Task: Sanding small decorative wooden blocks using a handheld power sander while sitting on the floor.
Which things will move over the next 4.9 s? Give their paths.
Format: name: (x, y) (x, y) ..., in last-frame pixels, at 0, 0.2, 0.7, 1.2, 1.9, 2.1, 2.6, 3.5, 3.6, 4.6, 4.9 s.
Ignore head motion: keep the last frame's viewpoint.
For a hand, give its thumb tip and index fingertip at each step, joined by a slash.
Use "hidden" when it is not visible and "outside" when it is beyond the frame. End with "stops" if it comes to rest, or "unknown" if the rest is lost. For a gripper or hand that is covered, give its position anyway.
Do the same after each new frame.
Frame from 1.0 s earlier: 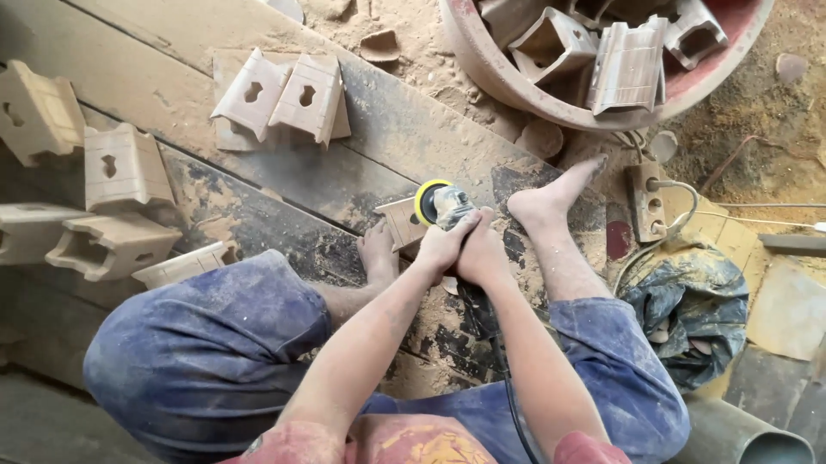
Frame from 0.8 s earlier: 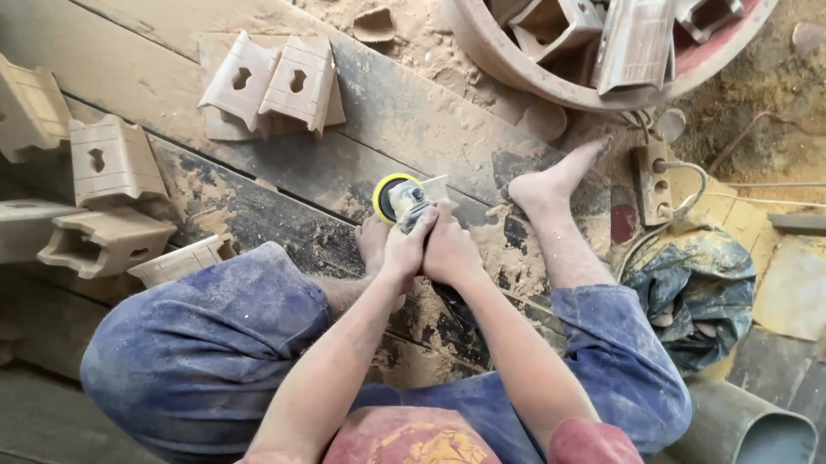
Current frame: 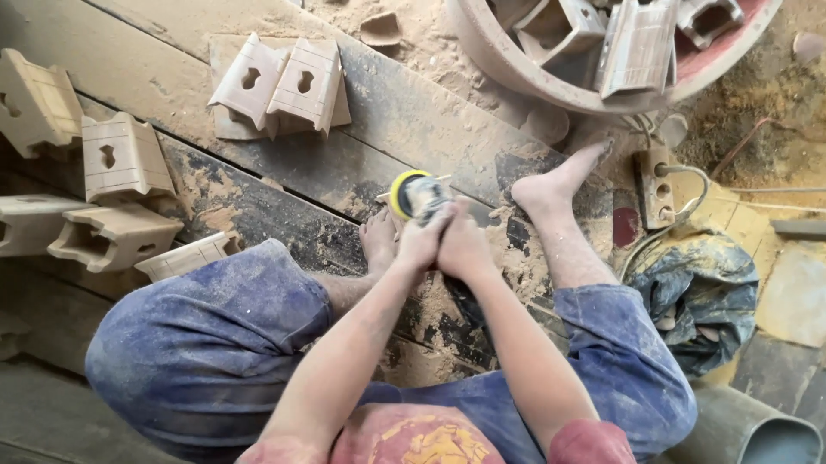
power sander with yellow disc: (427, 204) (441, 205) (455, 219) (432, 230) (468, 205) (443, 206) (428, 197) (462, 209) (448, 215) (517, 240) (437, 209)
carved wooden block: (403, 209) (403, 209) (403, 209) (403, 209) (403, 209) (403, 209) (403, 209) (403, 209) (403, 209) (425, 208) (413, 202)
left hand: (469, 203)/(458, 212) (474, 211)/(466, 213) (482, 226)/(474, 225) (466, 241)/(462, 236) (504, 209)/(488, 214) (475, 213)/(468, 211) (469, 197)/(458, 203) (497, 221)/(482, 222) (483, 232)/(474, 228) (417, 198)/(417, 183) (413, 225)/(404, 237)
right hand: (458, 217)/(467, 199) (459, 229)/(473, 210) (461, 248)/(478, 228) (456, 251)/(468, 233) (482, 227)/(495, 211) (460, 229)/(470, 210) (446, 220)/(457, 201) (472, 239)/(483, 219) (461, 249)/(472, 230) (498, 266)/(540, 245) (426, 245)/(459, 214)

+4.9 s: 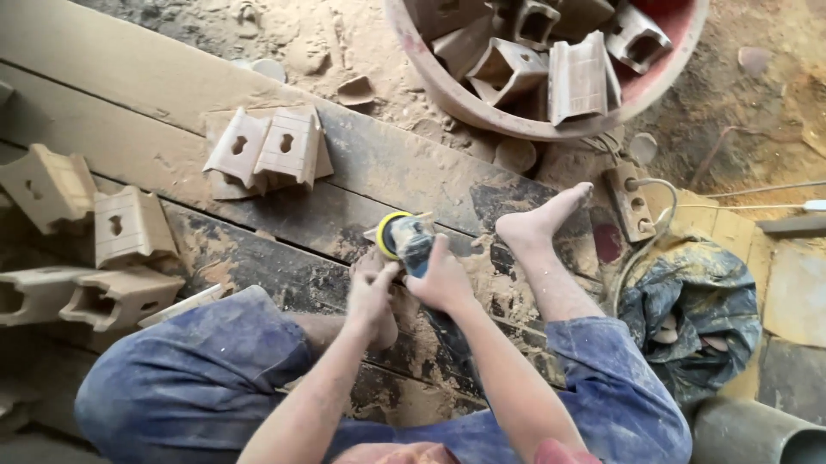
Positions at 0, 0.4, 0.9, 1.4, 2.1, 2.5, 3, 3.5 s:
power sander with yellow disc: (413, 245) (426, 231) (431, 230) (432, 236) (443, 251) (440, 250) (445, 238) (409, 239)
left hand: (393, 262)/(387, 275) (449, 228)/(438, 244) (457, 228)/(444, 244) (453, 236)/(442, 250) (466, 253)/(460, 258) (464, 256)/(458, 260) (469, 245)/(464, 249) (433, 241)/(434, 239)
right hand: (406, 279)/(435, 248) (436, 250)/(450, 236) (441, 249)/(456, 235) (439, 266)/(462, 241) (446, 279)/(466, 257) (448, 279)/(466, 260) (454, 266)/(472, 243) (428, 266)/(443, 235)

